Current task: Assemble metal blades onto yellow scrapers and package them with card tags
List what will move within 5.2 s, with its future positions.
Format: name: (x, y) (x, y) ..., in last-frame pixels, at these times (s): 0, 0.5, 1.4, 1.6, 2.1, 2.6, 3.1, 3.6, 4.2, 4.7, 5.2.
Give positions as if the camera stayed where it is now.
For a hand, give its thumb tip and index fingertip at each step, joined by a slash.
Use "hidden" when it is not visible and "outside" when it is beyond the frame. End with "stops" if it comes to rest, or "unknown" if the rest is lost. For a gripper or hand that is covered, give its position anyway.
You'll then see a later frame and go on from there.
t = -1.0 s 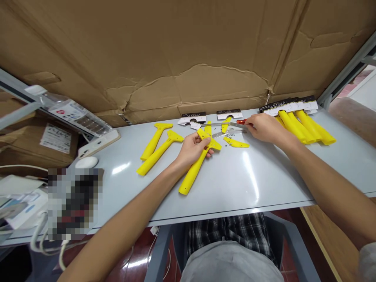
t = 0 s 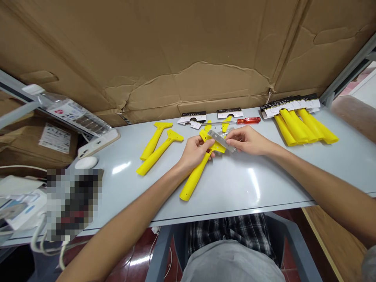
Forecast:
yellow scraper handle: (197, 170) (197, 172) (199, 176) (199, 179) (199, 168) (198, 167) (200, 168) (199, 169) stops
metal scraper blade: (221, 140) (220, 142) (220, 144) (225, 152) (215, 133) (213, 134) (210, 135) stops
left hand: (218, 139)/(216, 144) (223, 145)/(218, 148) (223, 145)/(220, 147) (229, 154)/(226, 155) (220, 136)/(213, 141) (216, 135)/(211, 139) (220, 138)/(212, 140) (218, 137)/(212, 142) (218, 135)/(212, 143) (210, 131)/(209, 144) (216, 135)/(210, 143)
right hand: (225, 143)/(224, 145) (225, 144)/(223, 147) (224, 148)/(219, 143) (222, 148)/(217, 141) (227, 130)/(232, 135) (224, 138)/(227, 137) (219, 141)/(224, 140) (216, 143)/(224, 143) (215, 144)/(224, 144) (215, 144)/(215, 146) (217, 147)/(223, 150)

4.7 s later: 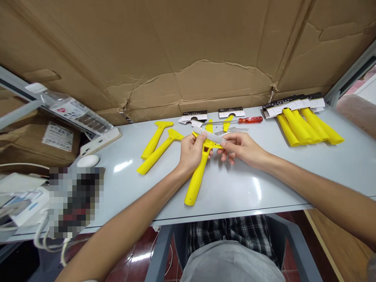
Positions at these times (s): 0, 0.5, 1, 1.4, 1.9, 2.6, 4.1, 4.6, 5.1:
yellow scraper handle: (200, 172) (200, 172) (200, 173) (199, 174) (199, 174) (202, 171) (210, 157) (216, 150) (216, 156)
metal scraper blade: (210, 136) (211, 136) (210, 136) (210, 138) (209, 139) (210, 137) (216, 127) (223, 120) (219, 124)
yellow blade cover plate: (209, 125) (209, 125) (209, 125) (209, 125) (209, 125) (209, 125) (209, 125) (209, 125) (201, 134)
left hand: (211, 130)/(210, 144) (217, 135)/(211, 143) (215, 135)/(210, 144) (209, 132)/(209, 147) (205, 136)/(208, 147) (204, 135)/(208, 141) (180, 115)/(181, 117) (199, 136)/(205, 127) (206, 140)/(205, 140)
right hand: (216, 143)/(216, 146) (218, 146)/(224, 150) (217, 144)/(220, 150) (216, 145)/(220, 152) (217, 146)/(220, 153) (219, 145)/(221, 152) (227, 135)/(225, 137) (234, 128)/(231, 130) (231, 131)/(229, 134)

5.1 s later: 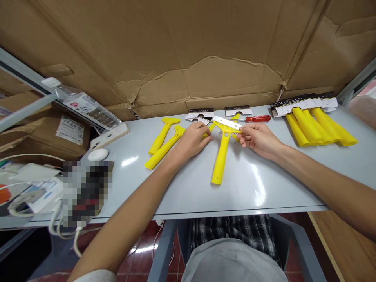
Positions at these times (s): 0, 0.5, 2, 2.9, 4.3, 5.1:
yellow scraper handle: (222, 154) (222, 154) (220, 158) (217, 171) (225, 178) (223, 168)
metal scraper blade: (227, 122) (226, 122) (224, 125) (228, 132) hidden (223, 131)
yellow blade cover plate: (209, 131) (201, 145) (198, 119) (218, 137) (218, 145) (221, 137)
left hand: (212, 137)/(211, 138) (195, 125)/(199, 122) (196, 122)/(202, 116) (221, 136)/(220, 135) (220, 151)/(224, 143) (220, 135)/(218, 137)
right hand: (239, 129)/(237, 132) (239, 130)/(237, 133) (237, 133)/(235, 136) (230, 140)/(230, 145) (229, 140)/(228, 147) (233, 136)/(234, 139)

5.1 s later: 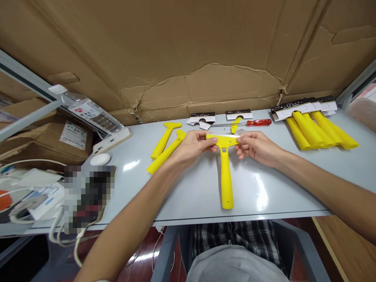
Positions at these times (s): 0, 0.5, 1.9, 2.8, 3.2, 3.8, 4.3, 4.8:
yellow scraper handle: (226, 172) (223, 170) (208, 172) (208, 176) (200, 166) (200, 168) (200, 171) (203, 177)
metal scraper blade: (224, 136) (225, 132) (225, 132) (230, 136) (220, 129) (222, 132) (225, 137) (238, 150)
yellow blade cover plate: (223, 141) (224, 139) (223, 138) (230, 144) (217, 134) (219, 137) (222, 141) (231, 150)
left hand: (222, 139)/(219, 141) (221, 133)/(220, 137) (229, 136)/(223, 147) (236, 146)/(229, 155) (221, 136)/(216, 144) (220, 140)/(217, 146) (223, 145)/(220, 151) (230, 154)/(229, 161)
right hand: (235, 140)/(236, 143) (235, 139)/(236, 141) (236, 139)/(236, 141) (233, 141)/(234, 145) (247, 124)/(246, 130) (246, 143)/(237, 141) (239, 148)/(234, 148) (233, 143)/(231, 142)

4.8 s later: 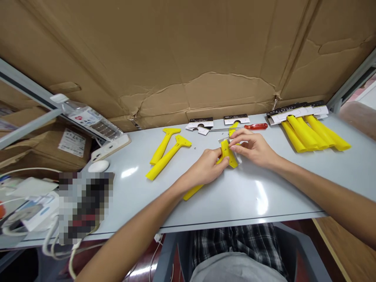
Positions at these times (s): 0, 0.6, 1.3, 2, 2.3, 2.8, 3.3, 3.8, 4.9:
yellow scraper handle: (203, 182) (202, 183) (204, 186) (204, 188) (204, 188) (203, 189) (204, 190) (203, 188) (221, 156)
left hand: (228, 158)/(228, 165) (228, 158)/(226, 165) (232, 158)/(228, 166) (231, 157)/(229, 167) (233, 154)/(229, 168) (233, 153)/(229, 167) (231, 156)/(228, 167) (230, 157)/(226, 167) (230, 160)/(226, 131)
right hand: (231, 147)/(229, 146) (231, 149)/(229, 149) (231, 147)/(229, 147) (230, 147)/(230, 147) (229, 147)/(230, 147) (227, 150)/(227, 149) (228, 149)/(232, 147) (226, 154)/(238, 145) (226, 151)/(233, 151)

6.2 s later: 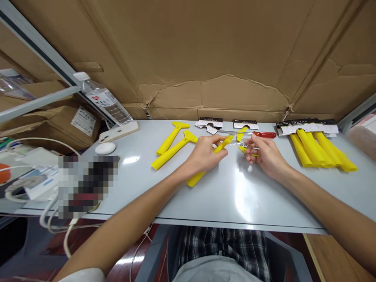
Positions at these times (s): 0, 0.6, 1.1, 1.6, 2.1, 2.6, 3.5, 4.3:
yellow scraper handle: (203, 170) (207, 164) (204, 162) (207, 165) (213, 173) stops
metal scraper blade: hidden (226, 131) (225, 131) (228, 133) (233, 138) stops
yellow blade cover plate: (223, 143) (224, 136) (223, 136) (227, 139) (232, 144) stops
small screw: hidden (219, 134) (217, 134) (221, 136) (227, 142) stops
left hand: (224, 151)/(227, 144) (227, 147)/(223, 146) (222, 145)/(218, 146) (226, 149)/(222, 151) (235, 156)/(229, 157) stops
right hand: (249, 134)/(245, 144) (247, 151)/(241, 148) (247, 151)/(242, 151) (247, 150)/(245, 151) (242, 150)/(241, 150) (245, 146)/(245, 147) (241, 151)/(242, 151) (244, 146)/(237, 144)

